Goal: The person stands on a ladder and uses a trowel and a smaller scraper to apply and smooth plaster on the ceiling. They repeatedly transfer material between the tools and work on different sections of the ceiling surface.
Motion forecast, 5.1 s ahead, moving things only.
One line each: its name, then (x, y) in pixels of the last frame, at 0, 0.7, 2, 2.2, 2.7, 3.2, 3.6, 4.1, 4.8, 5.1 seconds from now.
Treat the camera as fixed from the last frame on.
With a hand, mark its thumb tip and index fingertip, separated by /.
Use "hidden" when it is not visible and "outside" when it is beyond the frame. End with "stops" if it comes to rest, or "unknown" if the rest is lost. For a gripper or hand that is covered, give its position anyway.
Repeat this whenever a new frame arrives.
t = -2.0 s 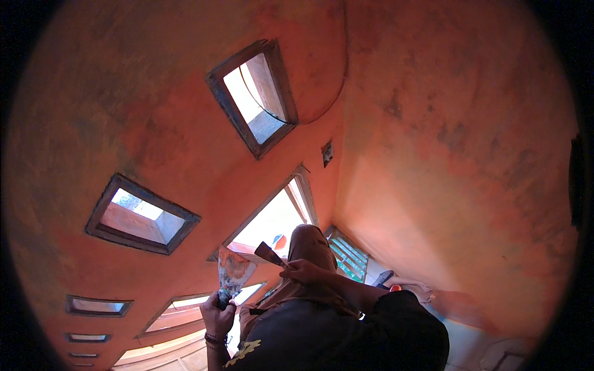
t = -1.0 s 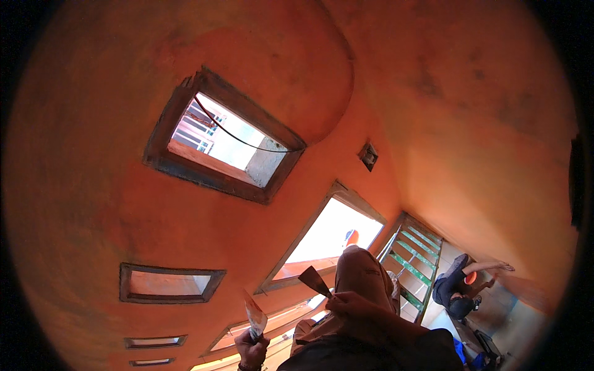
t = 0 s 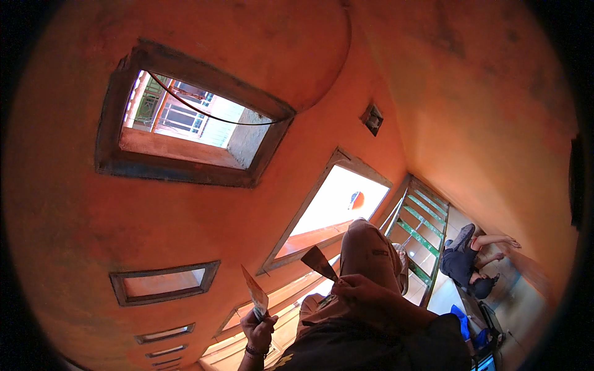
wide plaster-stained trowel: (258, 301) (265, 291) (262, 282) (265, 284) (289, 271) (288, 268) (259, 280) (252, 296) (250, 300) (247, 291)
small narrow scraper: (325, 269) (326, 235) (322, 228) (322, 227) (328, 237) (366, 268) (313, 277) (285, 285) (265, 283) (279, 274)
left hand: (274, 315)/(268, 320) (280, 307)/(275, 311) (279, 300)/(273, 295) (281, 302)/(274, 297) (292, 295)/(283, 294) (290, 300)/(285, 291) (267, 311)/(264, 301) (259, 323)/(254, 314) (257, 319)/(248, 314) (257, 317)/(250, 309)
right hand: (333, 292)/(337, 295) (327, 263)/(330, 267) (320, 250)/(323, 254) (319, 249)/(323, 253) (341, 255)/(338, 256) (383, 294)/(382, 282) (330, 302)/(342, 288) (303, 305)/(306, 290) (284, 299)/(282, 288) (294, 296)/(292, 281)

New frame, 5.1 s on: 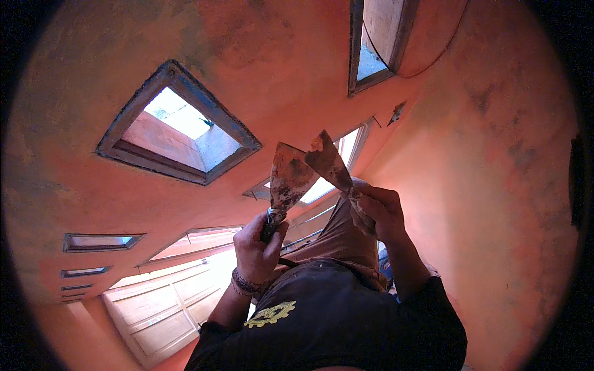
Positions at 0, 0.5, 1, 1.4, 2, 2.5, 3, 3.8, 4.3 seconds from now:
wide plaster-stained trowel: (286, 189) (289, 185) (284, 187) (282, 187) (297, 187) (241, 206) (259, 197) hidden hidden
small narrow scraper: (338, 176) (333, 188) (333, 185) (326, 184) (319, 202) (391, 170) (402, 147) (407, 119) (406, 118)
left hand: (285, 224)/(277, 214) (291, 222)/(283, 213) (289, 224)/(281, 214) (288, 222)/(280, 211) (297, 223)/(289, 213) (256, 222)/(254, 232) (264, 196)/(254, 191) (197, 200)/(193, 200) unknown
right hand: (352, 199)/(344, 189) (347, 208)/(343, 201) (350, 206)/(347, 200) (344, 208)/(342, 203) (328, 219)/(324, 214) (390, 188)/(385, 182) (403, 160)/(401, 159) (410, 133)/(412, 127) (409, 132)/(411, 125)

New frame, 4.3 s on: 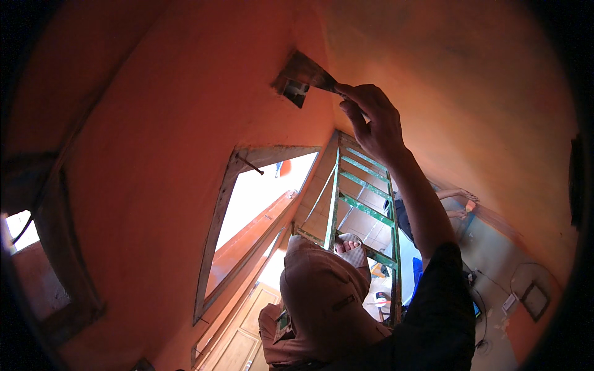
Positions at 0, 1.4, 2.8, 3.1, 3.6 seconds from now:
small narrow scraper: (322, 80) (336, 73) (331, 63) (335, 53) (325, 76)
right hand: (344, 105)/(340, 90) (368, 97)/(357, 80) (366, 82)/(355, 72) (371, 72)/(361, 61) (360, 103)/(352, 89)

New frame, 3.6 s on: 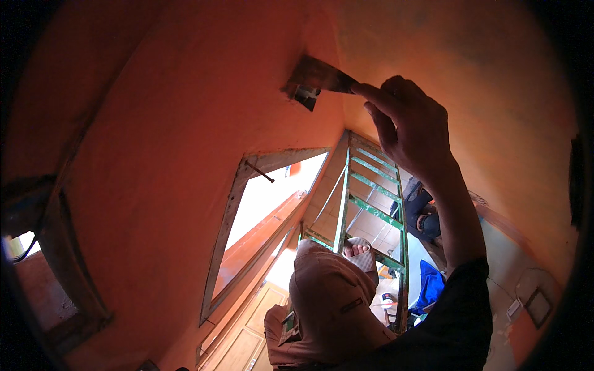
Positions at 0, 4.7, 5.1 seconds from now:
right hand: (372, 108)/(364, 94) (371, 114)/(343, 80) (367, 112)/(345, 80)

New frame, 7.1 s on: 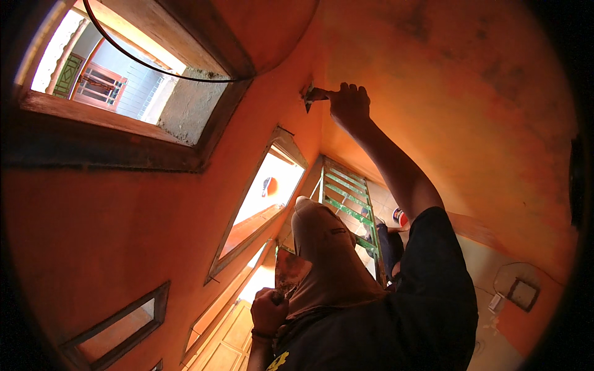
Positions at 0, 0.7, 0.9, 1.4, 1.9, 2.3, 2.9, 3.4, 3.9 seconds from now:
wide plaster-stained trowel: (289, 275) (296, 261) (301, 261) (296, 293) (278, 294) (256, 296) (257, 305) (210, 317) (153, 348)
small narrow scraper: (321, 95) (345, 170) (344, 219) (334, 255) (370, 235) (332, 280) (292, 282) (349, 158) (324, 103)
left hand: (284, 300)/(280, 300) (289, 286)/(280, 285) (288, 293)/(279, 283) (289, 314)/(269, 307) (265, 314)/(253, 314) (245, 317)/(236, 323) (240, 322)/(238, 323) (227, 319)/(226, 323) (178, 324)/(176, 320)
right hand: (338, 101)/(327, 93) (364, 173)/(351, 171) (353, 222)/(339, 211) (358, 245)/(343, 247) (386, 249)/(372, 241) (357, 294)/(353, 292) (315, 293)/(312, 295) (359, 174)/(350, 164) (338, 115)/(333, 103)

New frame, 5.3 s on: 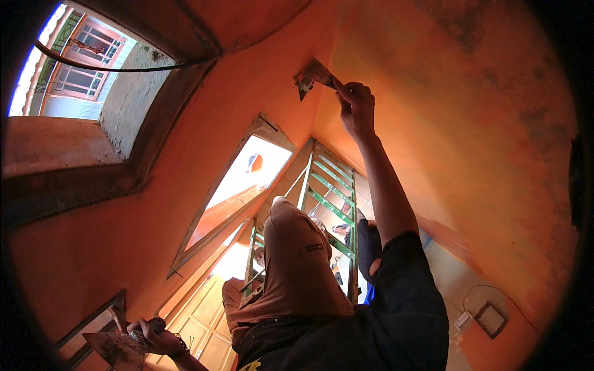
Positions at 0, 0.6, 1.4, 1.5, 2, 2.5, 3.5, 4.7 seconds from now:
wide plaster-stained trowel: (123, 347) (125, 344) (134, 345) (134, 344) (134, 345) (135, 344) (134, 339) (133, 339)
small narrow scraper: (326, 78) (338, 94) (322, 73) (324, 73) (317, 67) (315, 66) (318, 58) (309, 57)
left hand: (142, 322)/(146, 327) (144, 320)/(145, 317) (150, 318)/(145, 311) (152, 315)/(146, 311) (150, 313)/(143, 309) (151, 318)/(147, 310) (147, 314)/(152, 312) (146, 313)/(150, 317)
right hand: (339, 96)/(335, 85) (349, 103)/(338, 101) (332, 69)/(337, 74) (335, 70)/(341, 75) (327, 58)/(332, 61) (321, 56)/(326, 55) (329, 39)/(332, 41) (314, 33)/(317, 38)

